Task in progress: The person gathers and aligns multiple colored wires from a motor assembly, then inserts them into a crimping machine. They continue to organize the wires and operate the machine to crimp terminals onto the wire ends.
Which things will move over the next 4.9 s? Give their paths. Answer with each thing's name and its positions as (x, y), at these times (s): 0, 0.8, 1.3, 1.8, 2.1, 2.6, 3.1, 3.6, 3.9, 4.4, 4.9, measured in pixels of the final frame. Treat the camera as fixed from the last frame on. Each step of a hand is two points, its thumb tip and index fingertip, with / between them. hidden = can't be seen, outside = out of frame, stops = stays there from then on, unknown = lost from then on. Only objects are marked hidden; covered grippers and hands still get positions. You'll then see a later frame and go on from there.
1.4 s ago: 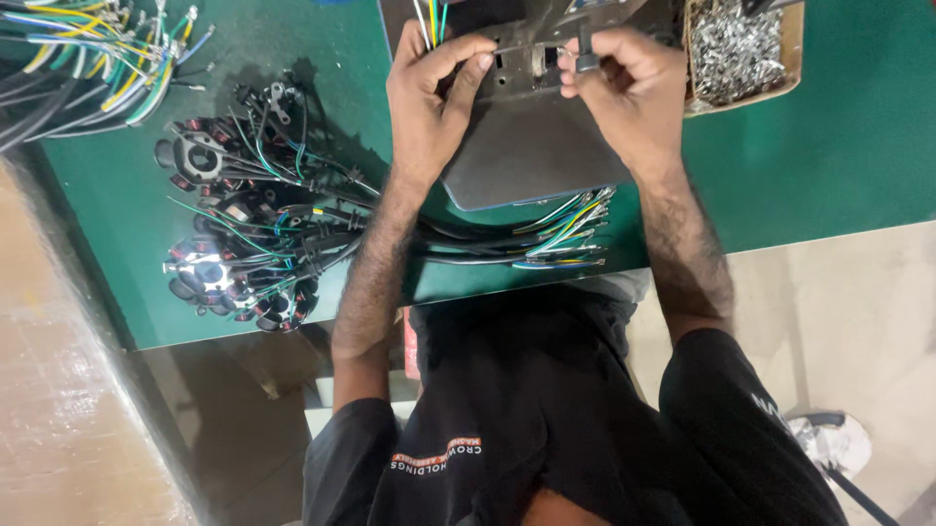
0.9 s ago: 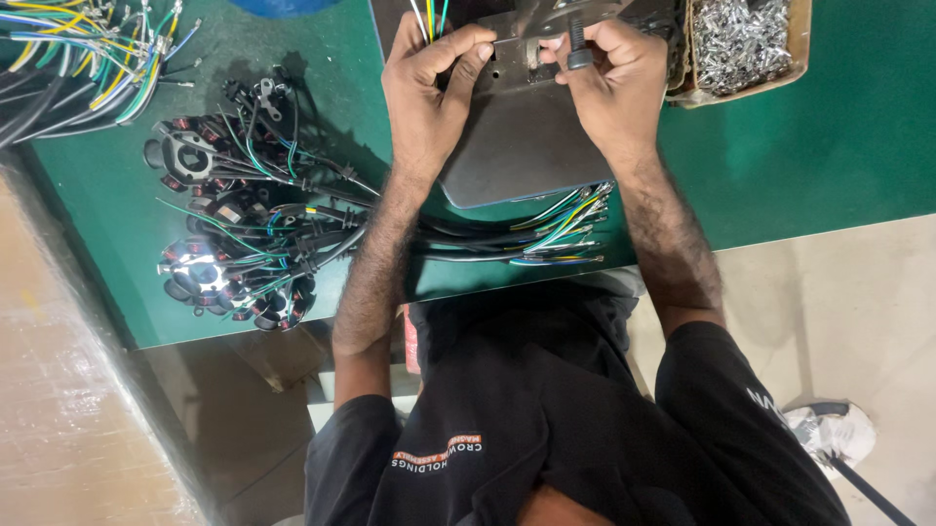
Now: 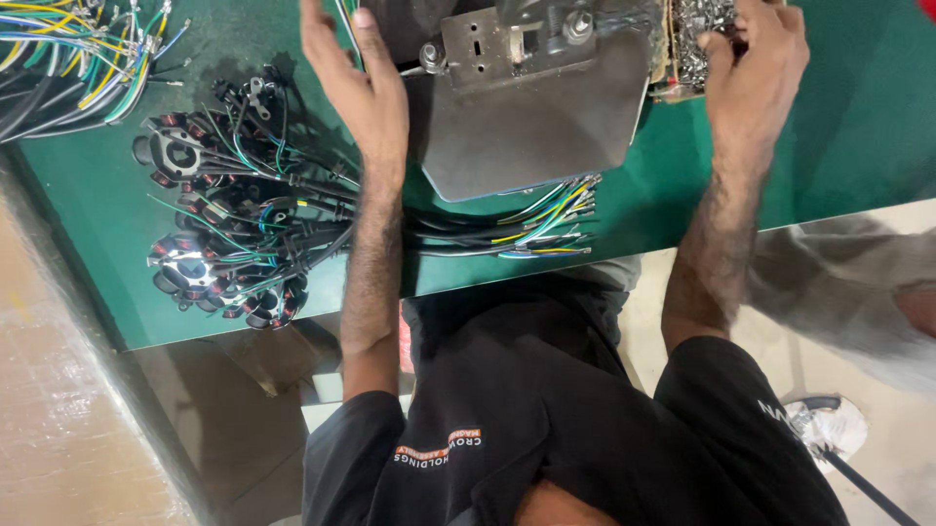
stator harness with black sleeve and colored wires: (521, 245) (531, 238) (479, 102) (398, 31) (395, 33) (403, 37) (400, 36) (351, 39) (361, 49) stops
left hand: (364, 16)/outside (517, 261)/(520, 249) (480, 199)/(486, 189) (468, 55)/(466, 43) (467, 54)/(463, 40) (478, 50)/(469, 33) (466, 47)/(459, 31) (368, 24)/(297, 3) (490, 242)/(496, 232) (526, 272)/(527, 255) (514, 246)/(514, 223)
right hand: (713, 45)/(722, 18) outside/(762, 7) (680, 27)/(679, 17) (553, 47)/(550, 36) (546, 44)/(550, 37) (546, 37)/(542, 43) (554, 31)/(542, 31) (714, 46)/(726, 31) (709, 37)/(722, 31) (704, 38)/(718, 33) (713, 40)/(722, 38)

